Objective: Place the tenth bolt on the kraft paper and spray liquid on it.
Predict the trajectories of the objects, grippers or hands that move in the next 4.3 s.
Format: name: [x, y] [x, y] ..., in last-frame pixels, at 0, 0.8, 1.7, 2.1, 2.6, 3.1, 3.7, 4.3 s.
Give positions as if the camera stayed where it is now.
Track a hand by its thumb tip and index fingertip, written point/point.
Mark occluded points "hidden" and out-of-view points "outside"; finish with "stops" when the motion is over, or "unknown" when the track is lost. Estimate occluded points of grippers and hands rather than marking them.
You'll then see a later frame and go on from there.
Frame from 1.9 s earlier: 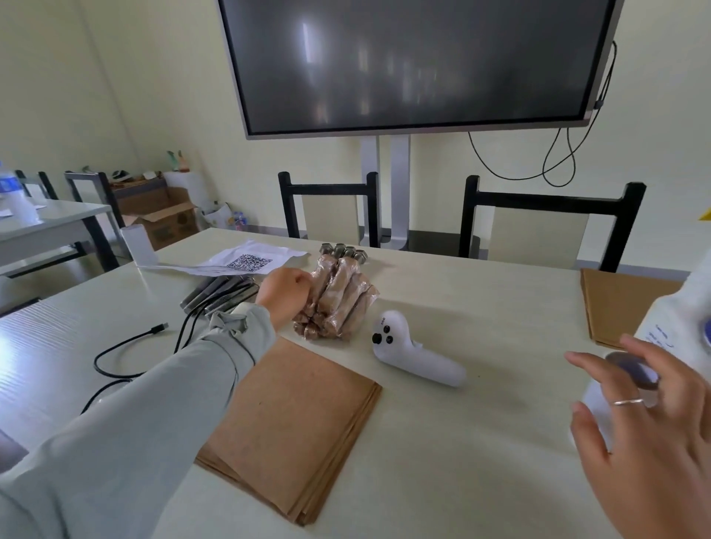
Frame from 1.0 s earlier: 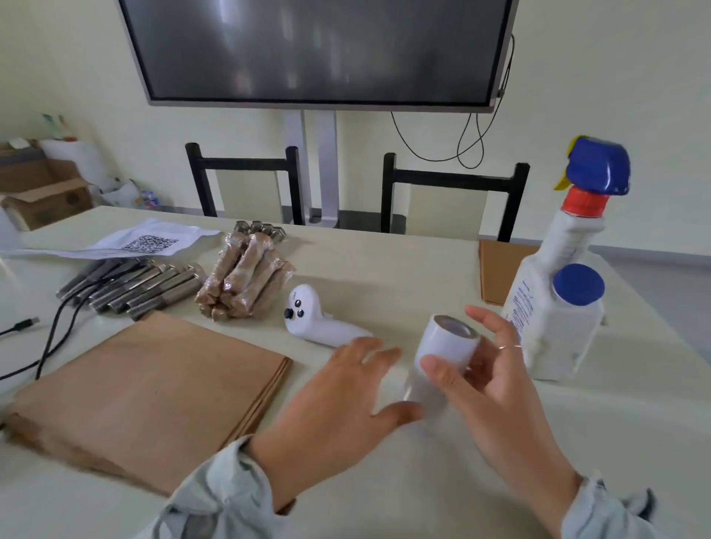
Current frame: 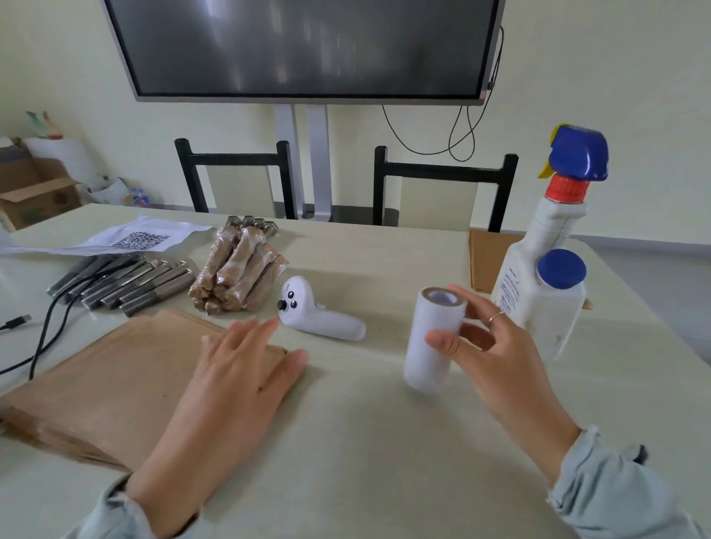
white roll of clear film: [433, 339] [410, 367] [413, 369] [384, 343] [375, 336] [388, 348] [394, 365] [370, 367]
kraft paper sheet: [139, 389] [161, 396] stops
left hand: [308, 353]/[290, 307] [451, 378]/[412, 317] [417, 346]/[435, 357] [382, 324]/[377, 310] [376, 327]/[358, 301] [381, 319]/[399, 322] [378, 337]/[419, 337] [357, 316]/[410, 342]
right hand: [430, 333]/[443, 288] [439, 332]/[413, 331] [459, 338]/[442, 345] [421, 348]/[425, 322] [420, 350]/[414, 350] [439, 336]/[418, 361] [458, 340]/[442, 352] [489, 285]/[478, 304]

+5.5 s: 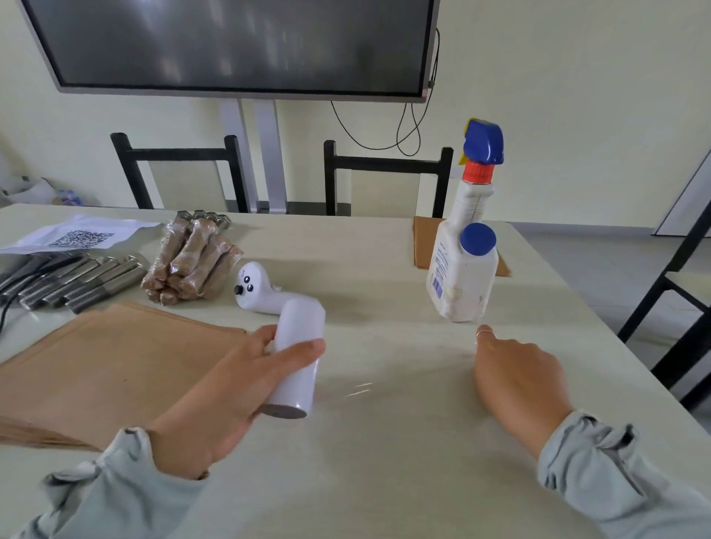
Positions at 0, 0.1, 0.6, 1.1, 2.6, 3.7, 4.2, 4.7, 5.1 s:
white roll of clear film: [295, 358] [295, 356] [285, 374] [257, 376] hidden [254, 379] stops
kraft paper sheet: [111, 376] [111, 376] [111, 376] [111, 376] [340, 318] [397, 387] [397, 382] [425, 405] [408, 384]
left hand: [333, 352]/[312, 343] [325, 340]/[306, 349] [292, 344]/[284, 307] [263, 371]/[271, 336] [349, 397]/[371, 339] [383, 424]/[385, 477] [310, 408]/[363, 387] [347, 365]/[386, 375] [319, 352]/[366, 365]
right hand: [502, 351]/[484, 317] [504, 353]/[486, 319] [507, 355]/[472, 316] [497, 344]/[482, 346] [461, 329]/[451, 333] [452, 335]/[435, 334] [463, 330]/[446, 332] [481, 318]/[460, 324] [445, 355]/[440, 344]

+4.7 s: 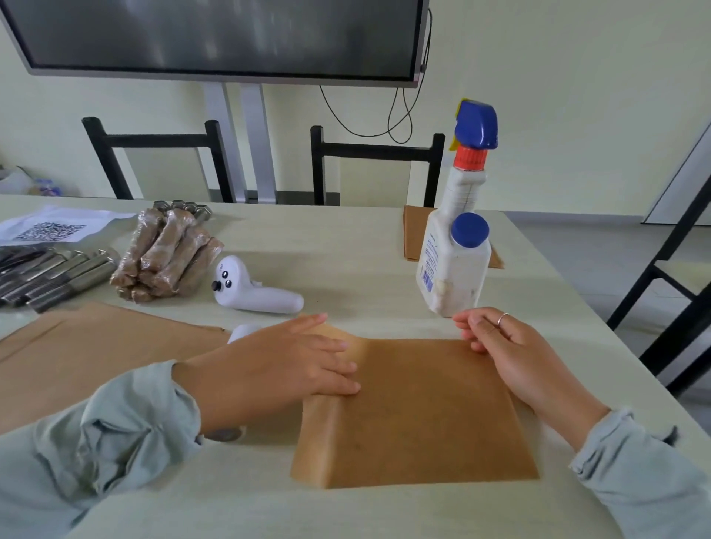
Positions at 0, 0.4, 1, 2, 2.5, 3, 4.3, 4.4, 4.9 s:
kraft paper sheet: [413, 409] [395, 386] [382, 401] [369, 388] stops
steel hex bolt: [72, 287] [72, 287] [72, 287] [96, 269] [98, 260] [214, 228] [348, 383] [362, 385] [359, 383]
left hand: [331, 365]/[373, 376] [302, 351]/[352, 365] [284, 324]/[342, 330] [66, 275]/[68, 261] [79, 273]/[74, 276] [229, 225]/[226, 229] [350, 388]/[318, 382] [354, 387]/[336, 360] [346, 441]/[354, 425]
right hand: [473, 313]/[451, 320] [435, 353]/[429, 342] [437, 369]/[422, 351] [442, 333]/[426, 321] [432, 338]/[427, 334] [435, 320]/[423, 302] [344, 397]/[340, 359] [379, 329]/[394, 280] [435, 154]/[449, 156]

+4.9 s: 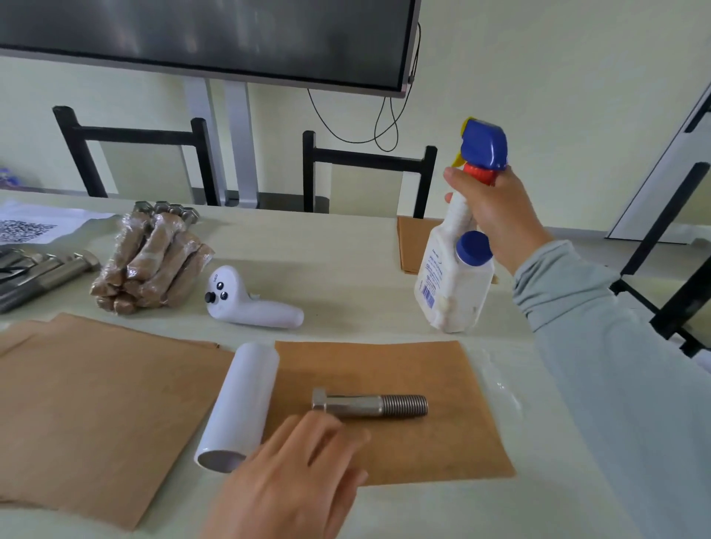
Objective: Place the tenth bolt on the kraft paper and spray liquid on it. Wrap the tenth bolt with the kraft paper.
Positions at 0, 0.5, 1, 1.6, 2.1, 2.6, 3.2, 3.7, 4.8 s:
kraft paper sheet: [380, 411] [380, 411] [380, 411] [383, 407] [382, 387] [385, 381] [363, 380] [364, 380] [339, 395]
white spray bottle with blue nozzle: [459, 237] [557, 358] [563, 396] [468, 237] stops
left hand: [363, 471]/[367, 451] [349, 476]/[341, 475] [347, 474]/[327, 473] [351, 444]/[325, 471] [341, 407]/[324, 432] [315, 383]/[313, 392] [335, 415]/[348, 415] [323, 418]/[342, 413] [325, 438]/[340, 454]
right hand: [445, 171]/[456, 173] [436, 314]/[422, 315] [447, 377]/[437, 373] [459, 154]/[474, 164] [479, 268]/[487, 259] [416, 374]/[429, 381] [409, 388]/[419, 392] [410, 385]/[396, 322] [384, 414]/[356, 405]

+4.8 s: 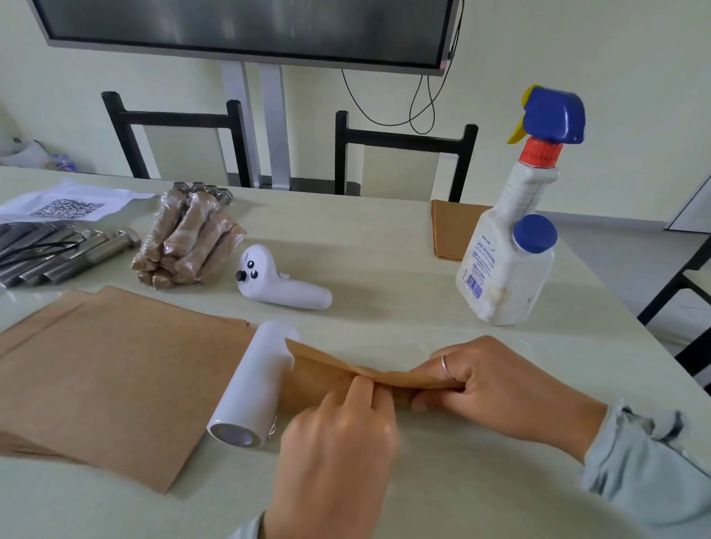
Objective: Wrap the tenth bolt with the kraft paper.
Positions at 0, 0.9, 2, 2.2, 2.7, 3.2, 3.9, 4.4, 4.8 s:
kraft paper sheet: [367, 380] [390, 402] [396, 389] [397, 369] [409, 380] [425, 372] [427, 370] [416, 379] [406, 382]
left hand: [351, 422]/[366, 440] [381, 399]/[358, 382] [388, 367]/[403, 350] [374, 365]/[385, 346] [387, 409]/[393, 379] [373, 429]/[368, 384] [400, 390]/[401, 342] [409, 380]/[422, 346] [409, 377]/[419, 344]
right hand: [413, 402]/[384, 391] [424, 409]/[373, 403] [402, 390]/[408, 372] [459, 347]/[470, 362] [464, 388]/[463, 377] [473, 367]/[482, 374] [467, 362]/[461, 354] [464, 368]/[455, 361] [417, 373]/[400, 352]

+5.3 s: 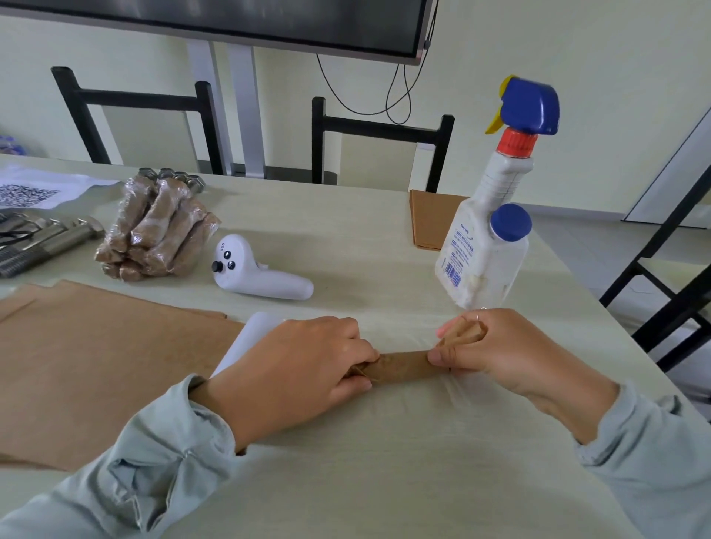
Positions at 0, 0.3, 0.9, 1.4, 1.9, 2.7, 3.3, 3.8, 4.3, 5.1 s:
kraft paper sheet: [394, 367] [393, 366] [386, 368] [346, 370] [355, 371] [367, 369] [365, 369] [362, 370] [365, 369] [373, 368]
left hand: [389, 368]/[394, 337] [389, 366]/[393, 334] [390, 365]/[394, 334] [313, 358]/[347, 311] [325, 366]/[347, 351] [340, 368]/[328, 358] [338, 364]/[311, 356] [283, 359]/[303, 358] [313, 329]/[321, 338] [350, 374]/[366, 333]
right hand: [423, 362]/[434, 345] [422, 355]/[427, 343] [410, 359]/[396, 349] [397, 346]/[413, 356] [395, 353]/[415, 350] [401, 349]/[411, 353] [395, 346]/[409, 355] [403, 342]/[409, 358] [407, 342]/[404, 355] [410, 342]/[400, 357]

